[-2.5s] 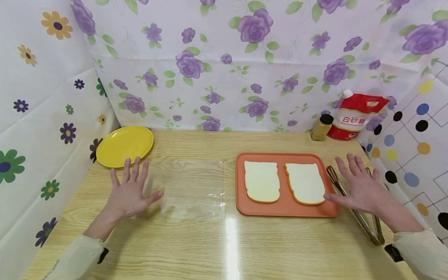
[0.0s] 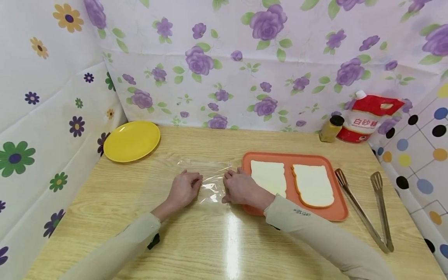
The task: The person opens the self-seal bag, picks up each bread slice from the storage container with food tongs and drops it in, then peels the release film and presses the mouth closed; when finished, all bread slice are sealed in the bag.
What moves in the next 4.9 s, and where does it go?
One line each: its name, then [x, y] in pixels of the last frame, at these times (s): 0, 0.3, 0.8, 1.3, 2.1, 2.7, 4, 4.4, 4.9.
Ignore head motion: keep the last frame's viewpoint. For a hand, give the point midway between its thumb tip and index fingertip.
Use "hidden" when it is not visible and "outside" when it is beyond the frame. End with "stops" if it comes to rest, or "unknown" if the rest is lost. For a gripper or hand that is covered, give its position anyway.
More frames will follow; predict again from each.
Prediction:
metal food tongs: [372, 210] [372, 210] [372, 210] [372, 210] [372, 210] [372, 210] [358, 199] [339, 216] [331, 220]
left hand: [200, 180] [195, 178] [192, 176] [190, 173] [193, 174] [196, 175] stops
right hand: [221, 189] [219, 189] [217, 189] [216, 189] [244, 187] [364, 196] [354, 200] [337, 219] [326, 223]

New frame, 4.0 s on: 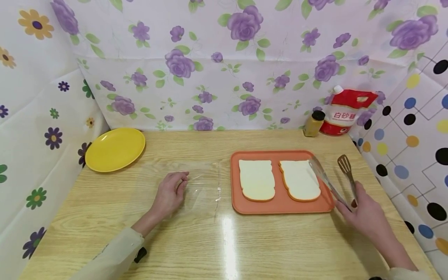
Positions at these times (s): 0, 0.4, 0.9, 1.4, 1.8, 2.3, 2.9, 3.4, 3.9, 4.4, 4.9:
white bread slice: [300, 180] [300, 180] [300, 180] [300, 180] [299, 172] [285, 171] [248, 180] [225, 187] [219, 191] [205, 190] [199, 187]
metal food tongs: [342, 191] [324, 208] [317, 213] [314, 212] [314, 211] [310, 212] [284, 209] [265, 205] [259, 204] [245, 198] [234, 195]
right hand: [338, 192] [323, 211] [314, 216] [313, 219] [312, 221] [308, 221] [287, 214] [271, 210] [267, 208] [254, 202] [242, 198]

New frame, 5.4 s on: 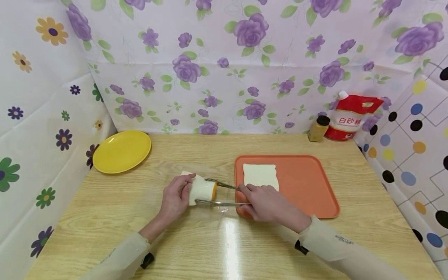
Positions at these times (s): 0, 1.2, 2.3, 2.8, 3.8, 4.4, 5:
white bread slice: [196, 190] [180, 194] stops
metal food tongs: [231, 197] [220, 197] [218, 197] [218, 195] [259, 194] [282, 206] [277, 215]
right hand: [237, 198] [224, 197] [223, 197] [222, 195] [263, 202] [282, 212] [278, 221]

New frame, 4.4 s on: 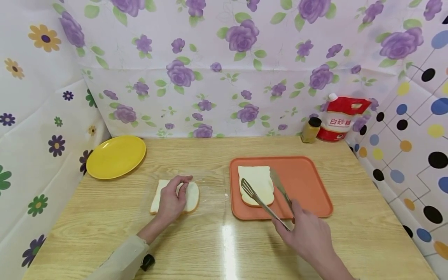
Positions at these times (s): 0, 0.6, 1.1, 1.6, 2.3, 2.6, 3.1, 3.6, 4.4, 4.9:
white bread slice: [256, 186] [256, 186] [256, 186] [256, 186] [256, 179] [253, 178] [241, 186] [229, 195] [210, 196] [199, 194]
metal food tongs: [277, 206] [272, 215] [266, 219] [266, 218] [266, 216] [272, 215] [277, 213] [268, 212] [251, 203] [235, 199]
right hand: [277, 212] [273, 221] [265, 223] [263, 224] [266, 223] [273, 223] [281, 222] [275, 218] [257, 205] [241, 199]

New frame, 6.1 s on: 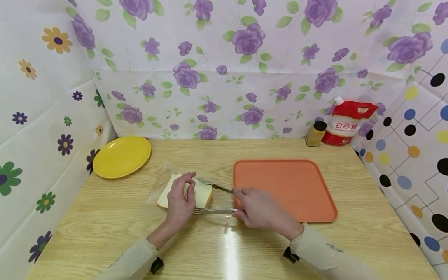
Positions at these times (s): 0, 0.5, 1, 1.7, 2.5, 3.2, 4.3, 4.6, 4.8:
white bread slice: [188, 192] [183, 190] stops
metal food tongs: [225, 201] [221, 198] [219, 197] [221, 198] [274, 204] [346, 198] [361, 207] stops
right hand: [230, 201] [224, 199] [222, 199] [223, 197] [278, 205] [343, 207] [359, 208] [355, 206] [354, 206]

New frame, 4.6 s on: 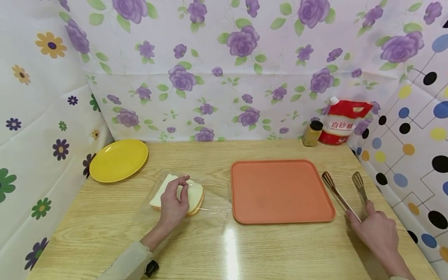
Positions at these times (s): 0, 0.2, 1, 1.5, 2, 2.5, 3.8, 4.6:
clear plastic self-seal bag: [186, 201] [185, 201] [185, 202] [185, 202] [185, 202] [186, 201] [192, 199] [191, 216]
white bread slice: [178, 200] [178, 200] [177, 200] [177, 200] [177, 200] [177, 199] [183, 199] [190, 220]
white bread slice: [177, 194] [177, 194] [176, 194] [176, 194] [176, 194] [177, 194] [182, 194] [186, 215]
left hand: [186, 184] [185, 184] [186, 185] [186, 185] [187, 186] [189, 185] [214, 182] [203, 173]
right hand: [352, 205] [352, 205] [262, 230] [203, 227] [200, 216] [202, 211] [203, 212] [228, 212]

